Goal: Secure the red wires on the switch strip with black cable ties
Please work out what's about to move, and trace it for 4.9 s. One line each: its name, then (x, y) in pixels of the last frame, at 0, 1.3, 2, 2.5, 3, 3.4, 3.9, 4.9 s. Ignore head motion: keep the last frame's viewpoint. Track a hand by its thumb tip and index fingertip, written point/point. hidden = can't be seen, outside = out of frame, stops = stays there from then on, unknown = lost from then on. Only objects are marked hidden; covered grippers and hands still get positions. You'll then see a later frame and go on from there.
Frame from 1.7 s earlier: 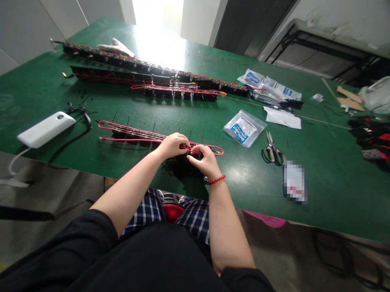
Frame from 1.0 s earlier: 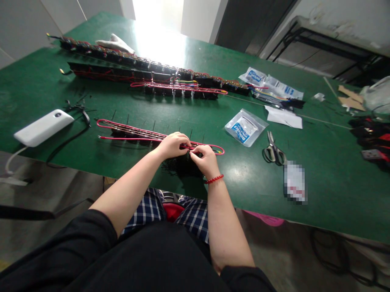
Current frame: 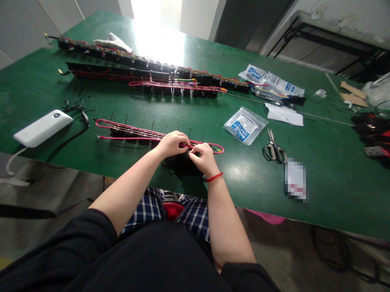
black switch strip with looped red wires: (160, 140) (161, 140) (163, 141) (162, 140) (162, 141) (163, 140) (163, 141) (168, 143)
left hand: (186, 147)/(189, 147) (186, 147)/(189, 146) (175, 142)/(177, 139) (171, 142)/(174, 135) (173, 143)/(174, 135) stops
right hand: (191, 152)/(191, 157) (204, 150)/(207, 143) (205, 149)/(207, 143) (204, 149)/(207, 143) (205, 149)/(207, 143) (205, 149)/(207, 144) (200, 150)/(205, 140) (202, 150)/(204, 144)

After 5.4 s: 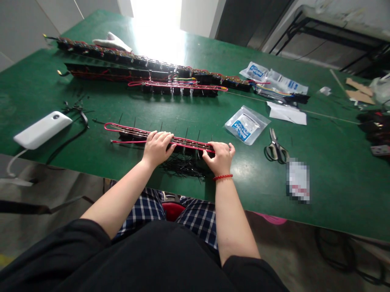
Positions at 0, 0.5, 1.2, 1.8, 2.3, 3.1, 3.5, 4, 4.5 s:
black cable tie: hidden hidden hidden hidden hidden (210, 168) (216, 169) (216, 166) (219, 166)
right hand: (204, 150)/(207, 145) (207, 150)/(210, 144) (215, 177)/(215, 174) (208, 169)/(209, 173) (208, 169)/(209, 170) (212, 168)/(211, 170) (219, 168)/(217, 168) (219, 166)/(214, 165) (221, 167)/(221, 162)

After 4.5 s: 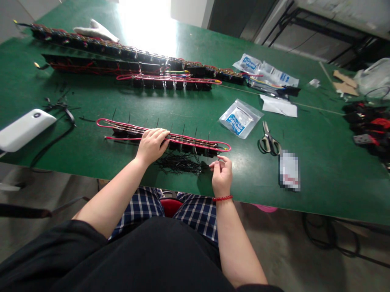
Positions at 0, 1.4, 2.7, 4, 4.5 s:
black cable tie: (215, 161) (213, 160) (216, 158) (192, 130) (192, 131)
right hand: (217, 161)/(217, 157) (215, 162)/(212, 159) (218, 158)/(216, 156) (194, 126)/(193, 127) (194, 127)/(192, 127)

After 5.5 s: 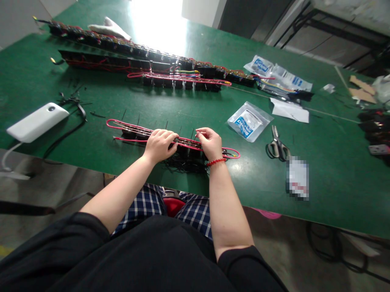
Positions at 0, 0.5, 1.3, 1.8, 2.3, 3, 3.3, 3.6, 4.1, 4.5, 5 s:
black cable tie: (196, 135) (195, 136) (192, 137) (191, 140) (190, 141) stops
left hand: (176, 143)/(179, 137) (177, 143)/(179, 138) (177, 143)/(178, 137) (180, 144)/(178, 138) (186, 152)/(190, 144) (187, 154)/(189, 143) (188, 154)/(189, 143) (188, 153)/(188, 143) (188, 152)/(189, 143) stops
right hand: (197, 132)/(195, 132) (195, 133)/(193, 134) (193, 136)/(192, 138) (192, 137)/(192, 140) (193, 137)/(192, 141) (193, 137)/(193, 142) (193, 137)/(193, 142) (192, 138)/(193, 142) (191, 139)/(189, 141) stops

